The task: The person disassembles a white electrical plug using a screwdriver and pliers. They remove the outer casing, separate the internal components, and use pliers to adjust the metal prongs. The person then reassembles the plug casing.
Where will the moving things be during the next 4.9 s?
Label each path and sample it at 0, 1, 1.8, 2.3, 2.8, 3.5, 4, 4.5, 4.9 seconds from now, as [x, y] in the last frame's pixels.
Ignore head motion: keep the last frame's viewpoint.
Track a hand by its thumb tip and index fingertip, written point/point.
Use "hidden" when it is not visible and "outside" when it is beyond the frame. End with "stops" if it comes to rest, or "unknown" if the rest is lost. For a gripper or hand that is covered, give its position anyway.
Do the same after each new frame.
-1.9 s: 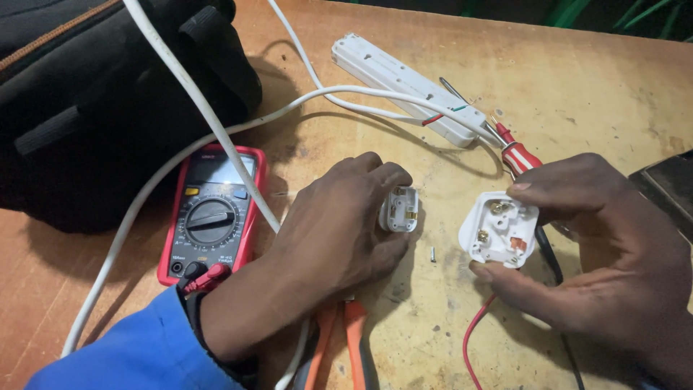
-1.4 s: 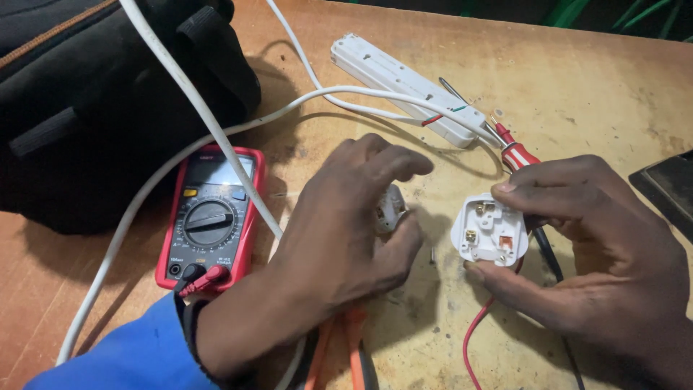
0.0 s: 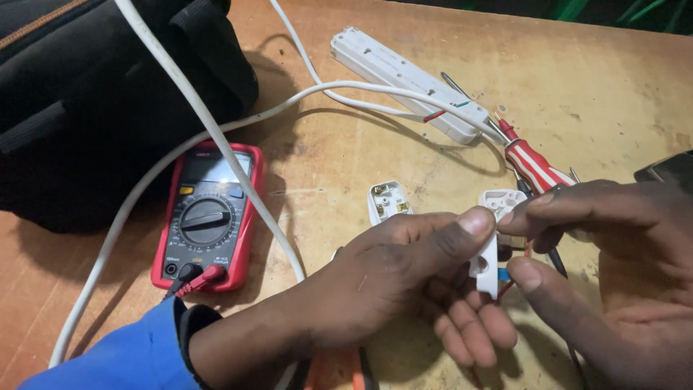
white plug base with copper clip and blue-sleeved pin: [489, 261] [497, 274] [504, 283] [503, 282] [503, 279] [505, 287] [521, 259] [537, 258] [528, 258]
left hand: [487, 216]/[522, 271] [499, 210]/[499, 360] [503, 219]/[526, 333] [505, 215]/[495, 365] [506, 211]/[496, 362] [510, 225]/[518, 334] [517, 265]/[554, 251] [508, 284]/[567, 202] [506, 293]/[562, 202]
right hand: [519, 264]/[548, 206] [518, 272]/[563, 225] [528, 275]/[589, 251] [533, 272]/[587, 250] [525, 271]/[581, 242] [532, 280]/[584, 251] [555, 277]/[570, 279] [615, 237]/[621, 248] [571, 293]/[577, 251]

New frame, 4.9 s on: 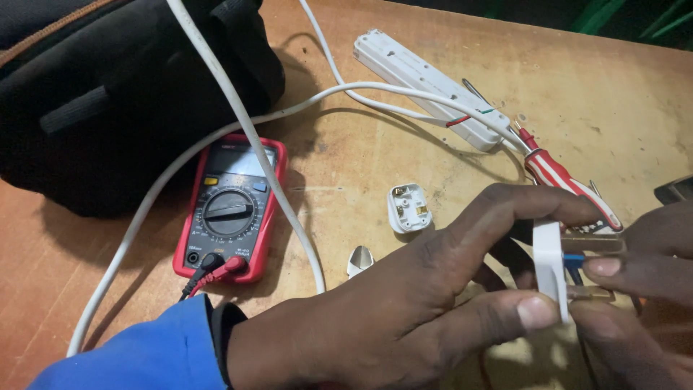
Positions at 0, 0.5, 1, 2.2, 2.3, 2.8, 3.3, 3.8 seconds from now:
white plug base with copper clip and blue-sleeved pin: [550, 269] [550, 263] [548, 265] [543, 247] [545, 251] [542, 262] [542, 281] [542, 245]
left hand: [543, 300]/[593, 214] [529, 305]/[568, 205] [526, 303]/[565, 207] [531, 306]/[554, 193] [525, 300]/[560, 196] [517, 308]/[574, 211] [525, 330]/[584, 233] [522, 281]/[572, 248]
right hand: [587, 306]/[596, 265] [574, 299]/[565, 272] [579, 297]/[559, 274] [529, 282]/[523, 264] [525, 290]/[517, 259] [536, 313]/[529, 283] [533, 326]/[530, 305] [575, 290]/[537, 298]

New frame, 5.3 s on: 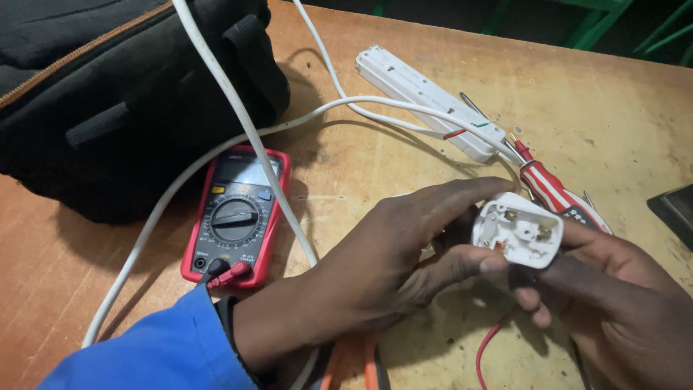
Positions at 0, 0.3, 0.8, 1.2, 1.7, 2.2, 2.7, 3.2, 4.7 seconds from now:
white plug base with copper clip and blue-sleeved pin: [519, 231] [510, 223] [530, 213] [535, 208] [561, 204] [559, 211] [559, 210] [560, 207] [551, 214]
small white plug base with black-sleeved pins: [404, 211] [404, 211] [404, 211] [441, 216] [500, 226] [499, 243] [493, 249] [488, 242] [442, 247]
left hand: [492, 260]/[507, 187] [485, 245]/[496, 179] [441, 259]/[421, 167] [450, 238]/[455, 193] [479, 233]/[523, 219] [460, 257]/[538, 227] [434, 261]/[540, 234] [434, 236]/[538, 222] [439, 202]/[526, 222]
right hand: [536, 260]/[502, 227] [540, 236]/[518, 219] [556, 219]/[542, 213] [568, 215]/[555, 209] [598, 204]/[573, 204] [595, 208]/[575, 208] [592, 210]/[574, 212] [591, 211]/[576, 212] [582, 207]/[565, 207]

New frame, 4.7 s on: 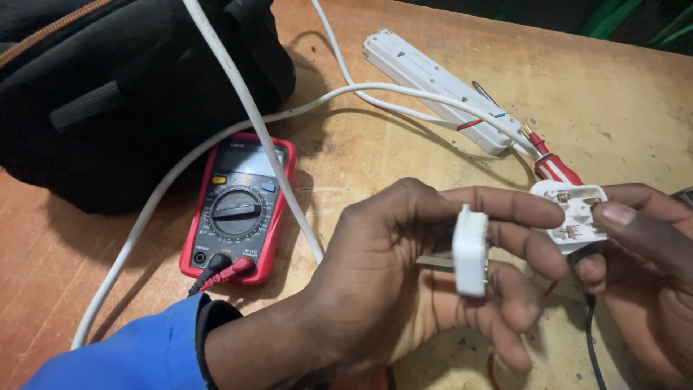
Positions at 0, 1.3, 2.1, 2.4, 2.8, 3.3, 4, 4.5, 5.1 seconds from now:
white plug base with copper clip and blue-sleeved pin: [573, 214] [574, 219] [550, 222] [574, 215] [532, 242] [535, 272] [534, 279] [532, 262] [507, 236]
small white plug base with black-sleeved pins: [470, 252] [519, 294] [416, 237] [416, 226] [437, 215] stops
left hand: [466, 203]/[562, 227] [522, 315]/[535, 258] [434, 253]/[408, 214] [434, 256]/[405, 212] [454, 258]/[472, 207] [546, 265]/[526, 284] [541, 276]/[527, 291] [541, 279]/[542, 267] [535, 281]/[529, 216]
right hand: [608, 208]/[588, 208] [610, 214]/[584, 216] [587, 222]/[572, 214] [611, 200]/[591, 209] [558, 221]/[529, 218] [561, 253]/[531, 228] [561, 250]/[543, 232] [581, 247]/[548, 213] [521, 276]/[519, 217]

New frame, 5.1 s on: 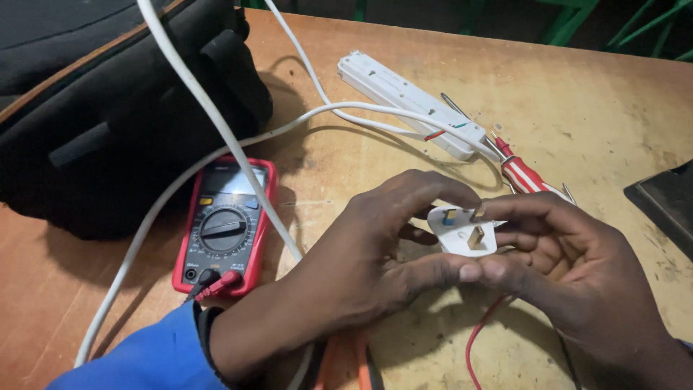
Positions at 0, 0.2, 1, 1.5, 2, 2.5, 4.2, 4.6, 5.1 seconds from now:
white plug base with copper clip and blue-sleeved pin: [463, 232] [438, 204] [397, 177] [397, 181] [405, 185] [409, 180] [422, 178] [427, 176] [475, 259]
orange-handled cutting pliers: [344, 351] [344, 351] [361, 329] [493, 211] [537, 213] [573, 216] [568, 177] [478, 224] [568, 235]
left hand: [475, 268]/[473, 212] [452, 234]/[453, 185] [410, 206]/[408, 155] [415, 206]/[416, 156] [416, 217]/[418, 161] [422, 213]/[417, 150] [430, 201]/[433, 142] [434, 213]/[434, 149] [412, 250]/[449, 248]
right hand: [483, 268]/[480, 215] [482, 261]/[479, 208] [375, 383]/[379, 303] [500, 265]/[507, 178] [521, 270]/[544, 188] [532, 276]/[572, 181] [559, 242]/[570, 173] [540, 206]/[559, 136] [555, 284]/[524, 246]

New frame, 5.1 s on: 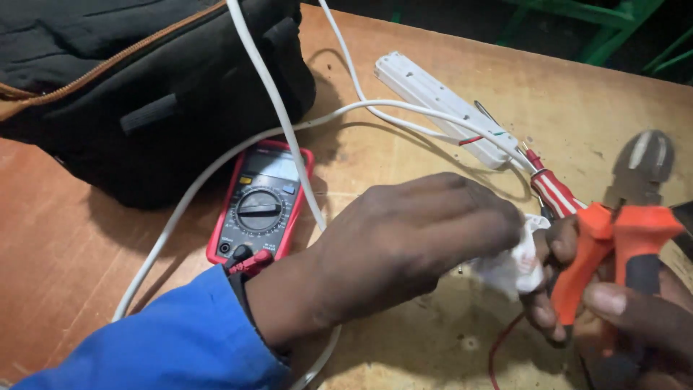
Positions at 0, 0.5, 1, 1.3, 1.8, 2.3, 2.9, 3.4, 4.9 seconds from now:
white plug base with copper clip and blue-sleeved pin: [516, 258] [536, 285] [548, 300] [556, 310] [535, 305] [513, 288] [503, 284] [460, 218] [442, 183]
orange-handled cutting pliers: [623, 241] [628, 286] [635, 284] [653, 311] [651, 317] [624, 256] [623, 268] [572, 232] [517, 271]
left hand: [469, 238]/[504, 241] [521, 300]/[527, 282] [561, 335]/[531, 334] [535, 280]/[561, 257] [548, 256]/[514, 304] [524, 213]/[554, 294] [515, 216]/[522, 305] [461, 165]/[462, 237] [489, 168]/[465, 198]
right hand: [592, 292]/[558, 254] [552, 347]/[553, 290] [542, 344]/[543, 294] [549, 346]/[585, 288] [562, 333]/[582, 289] [547, 308]/[558, 271] [547, 324]/[561, 280] [542, 306]/[548, 236] [568, 291]/[500, 288]

